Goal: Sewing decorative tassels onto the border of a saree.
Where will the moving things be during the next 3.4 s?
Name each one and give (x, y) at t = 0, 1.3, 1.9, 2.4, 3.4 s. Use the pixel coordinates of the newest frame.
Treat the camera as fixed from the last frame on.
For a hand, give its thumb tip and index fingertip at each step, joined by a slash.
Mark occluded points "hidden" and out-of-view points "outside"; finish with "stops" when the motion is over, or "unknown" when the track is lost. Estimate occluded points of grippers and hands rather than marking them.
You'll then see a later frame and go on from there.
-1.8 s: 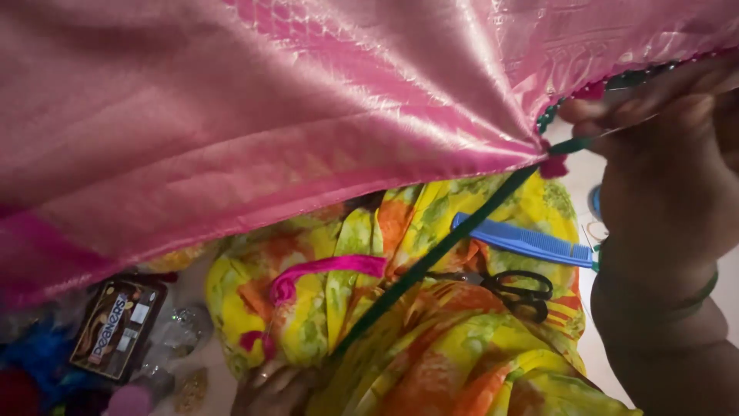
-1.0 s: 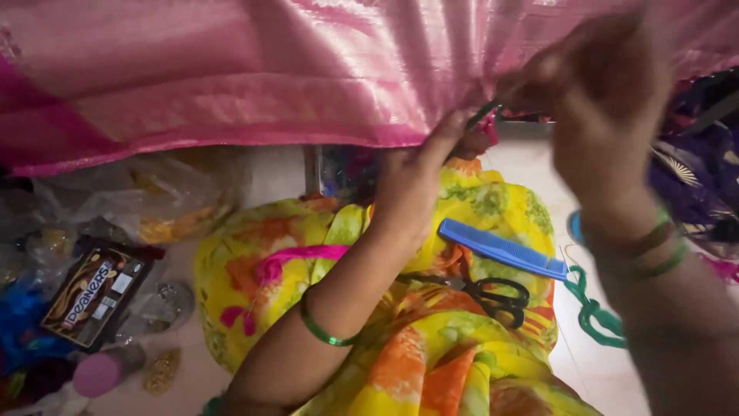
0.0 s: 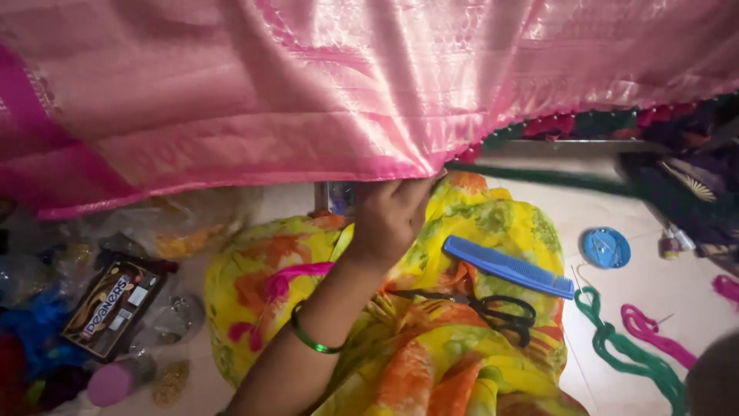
pink silk saree: (346, 87) (341, 105) (352, 99) (350, 74) (360, 65)
green thread bundle with needle: (537, 177) (417, 200) (411, 191) (421, 188) (406, 205)
blue plastic comb: (508, 267) (508, 267) (508, 244) (549, 187) (520, 157)
left hand: (430, 177)/(438, 158) (431, 142)/(436, 134) (431, 136)/(440, 154) (432, 143)/(438, 158) (427, 144)/(429, 161)
right hand: (711, 277)/(698, 272) (450, 156)/(443, 161) (506, 253)/(489, 238) (485, 203)/(468, 190) (478, 183)/(462, 165)

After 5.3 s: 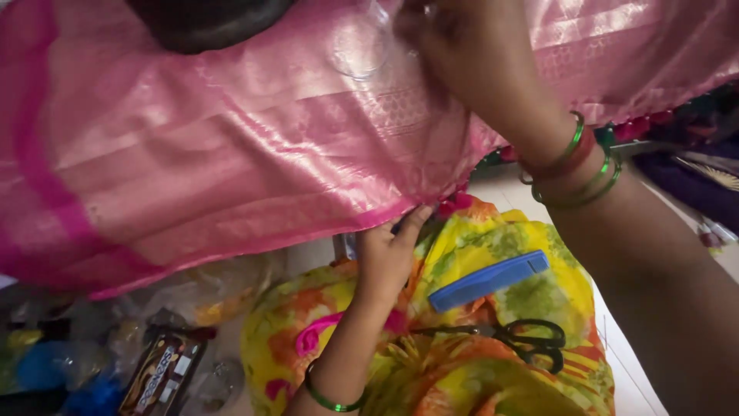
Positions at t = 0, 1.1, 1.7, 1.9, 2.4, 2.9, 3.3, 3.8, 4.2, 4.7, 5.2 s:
pink silk saree: (352, 133) (348, 132) (340, 132) (345, 131) (343, 140) (334, 148) (324, 145) (317, 140) (320, 130) (334, 133) (333, 135)
green thread bundle with needle: (430, 229) (433, 220) (433, 216) (433, 215) (434, 212) (392, 277) (403, 256) (411, 225) hidden hidden hidden
left hand: (425, 210)/(422, 197) (415, 196)/(425, 193) (428, 215)/(435, 209) (428, 215)/(434, 210) (420, 195)/(430, 193) (422, 201)/(418, 214) (426, 213)/(440, 193) (403, 206)/(410, 200) (391, 207)/(387, 199) (406, 212)/(407, 205) (397, 216)/(391, 208)
right hand: (412, 20)/(420, 16) (649, 195)/(644, 185) (436, 268)/(404, 226) (446, 268)/(415, 227) (500, 264)/(488, 232) (498, 237)/(475, 208) (437, 197)/(421, 193) (386, 207)/(361, 202) (391, 183)/(377, 175) (431, 206)/(424, 195) (400, 201)/(369, 202)

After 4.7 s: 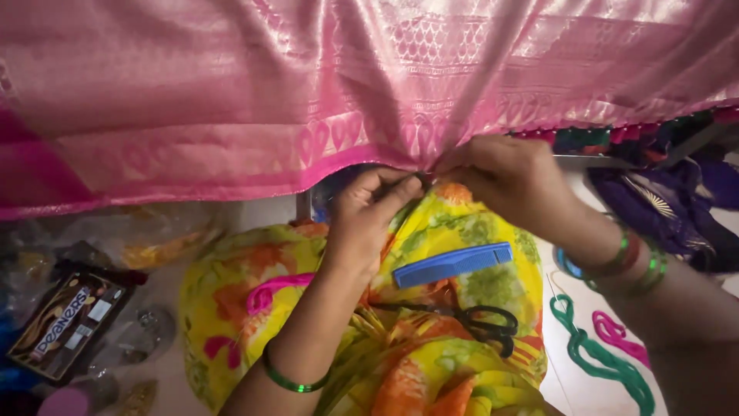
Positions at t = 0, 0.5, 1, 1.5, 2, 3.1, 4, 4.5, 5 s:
pink silk saree: (346, 79) (355, 78) (345, 76) (351, 82) (353, 76) (362, 92) stops
green thread bundle with needle: hidden hidden hidden hidden hidden (402, 214) (417, 174) (413, 196) (408, 219)
left hand: (412, 184)/(413, 177) (410, 186)/(405, 175) (412, 183)/(411, 175) (408, 183)/(403, 176) (407, 187)/(409, 167) (394, 166)/(400, 180) (421, 192)/(413, 190) (428, 191)/(424, 179) (415, 184)/(411, 183)
right hand: (448, 181)/(443, 167) (426, 169)/(393, 164) (424, 177)/(417, 159) (463, 194)/(433, 185) (424, 167)/(413, 149) (431, 175)/(428, 179) (425, 175)/(426, 173) (450, 190)/(447, 179) (436, 183)/(423, 172)

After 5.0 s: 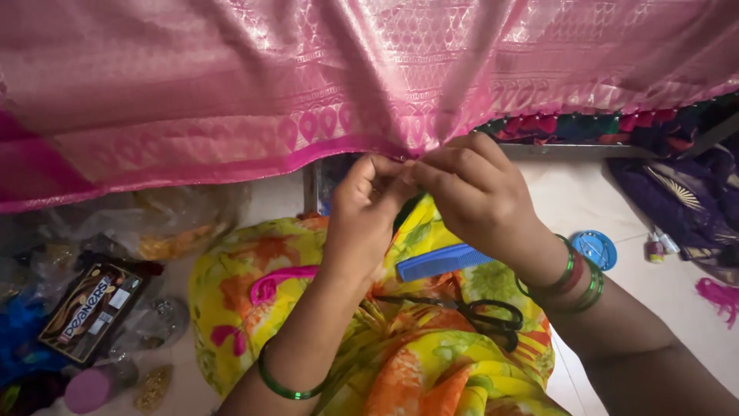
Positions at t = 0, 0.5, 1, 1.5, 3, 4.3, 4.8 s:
green thread bundle with needle: (406, 210) (415, 197) (423, 182) (417, 191) hidden (393, 185) (393, 185)
left hand: (414, 174)/(410, 173) (421, 181)/(418, 177) (423, 201)/(421, 191) (406, 176)/(426, 146) (418, 181)/(414, 176) (425, 178)/(419, 172) (413, 169)/(416, 164)
right hand: (434, 173)/(418, 161) (438, 178)/(433, 160) (441, 162)/(444, 156) (441, 182)/(440, 171) (435, 169)/(428, 154) (468, 165)/(471, 149) (467, 170)/(474, 161)

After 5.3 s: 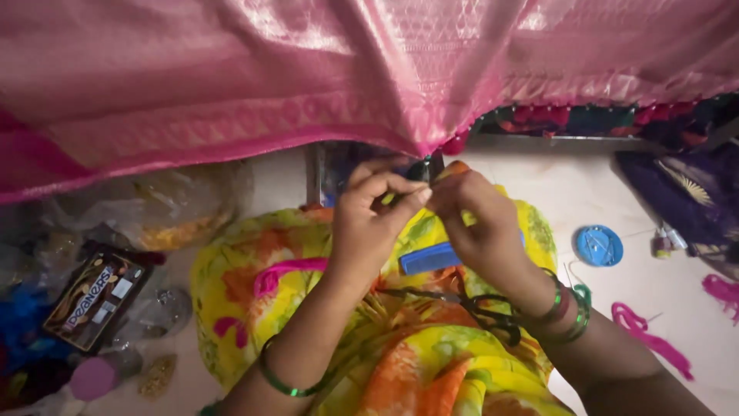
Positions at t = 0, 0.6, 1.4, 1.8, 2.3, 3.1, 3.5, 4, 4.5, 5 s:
pink silk saree: (346, 69) (346, 69) (346, 69) (328, 72) (333, 69) (333, 69) (333, 69) (338, 64) (348, 62) (337, 75)
green thread bundle with needle: (420, 171) (416, 141) (412, 169) (386, 203) (406, 167) (375, 219) (369, 219) (414, 193) (409, 188) (404, 205)
black-handled scissors: (468, 303) (477, 304) (505, 232) (548, 228) (522, 174) (529, 274) (520, 274) (498, 274) stops
thin metallic binding thread: (428, 181) (416, 164) (409, 168) hidden hidden hidden hidden hidden hidden hidden
left hand: (419, 190)/(414, 188) (413, 155)/(407, 159) (400, 177)/(391, 183) (412, 146)/(411, 144) (411, 162)/(417, 157) (372, 167)/(380, 167) (373, 152)/(379, 149) (433, 159)/(442, 146) (386, 157)/(386, 149) (397, 192)/(398, 179)
right hand: (446, 202)/(442, 196) (518, 350)/(496, 319) (538, 295)/(540, 282) (568, 286)/(577, 259) (555, 236)/(568, 184) (555, 310)/(542, 273) (436, 291)/(415, 280) (413, 220)/(399, 210) (423, 182)/(416, 182) (427, 202)/(417, 205)

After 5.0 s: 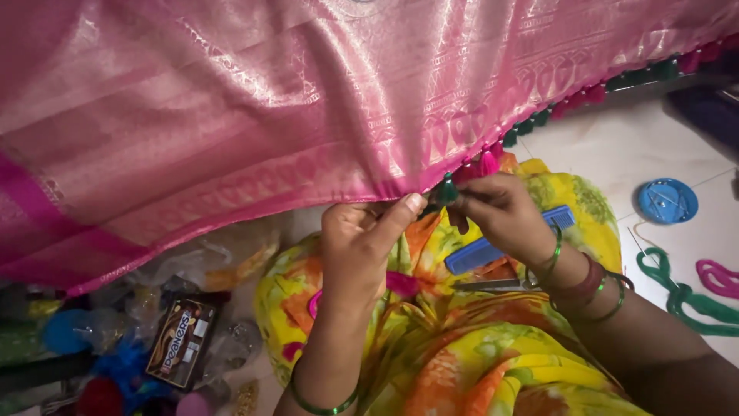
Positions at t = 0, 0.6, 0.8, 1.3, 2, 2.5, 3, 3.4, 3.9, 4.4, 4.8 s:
pink silk saree: (329, 106) (328, 105) (326, 105) (327, 106) (329, 110) (305, 117) (309, 122) (313, 123) (307, 119) (309, 115) (317, 103)
green thread bundle with needle: (427, 210) hidden hidden hidden hidden hidden hidden (408, 201) (442, 91) (539, 162) (419, 198)
left hand: (414, 203)/(413, 189) (407, 203)/(411, 201) (403, 205)/(406, 202) (404, 203)/(408, 204) (411, 203)/(410, 189) (407, 190)/(422, 203) (401, 182)/(417, 179) (393, 170)/(412, 156) (390, 166)/(407, 149) (400, 193)/(403, 182) (412, 185)/(424, 178)
right hand: (453, 200)/(443, 205) (454, 194)/(442, 197) (452, 195)/(441, 192) (456, 195)/(442, 193) (450, 187)/(444, 189) (432, 219)/(437, 211) (416, 198)/(414, 200) (433, 135)/(435, 128) unknown

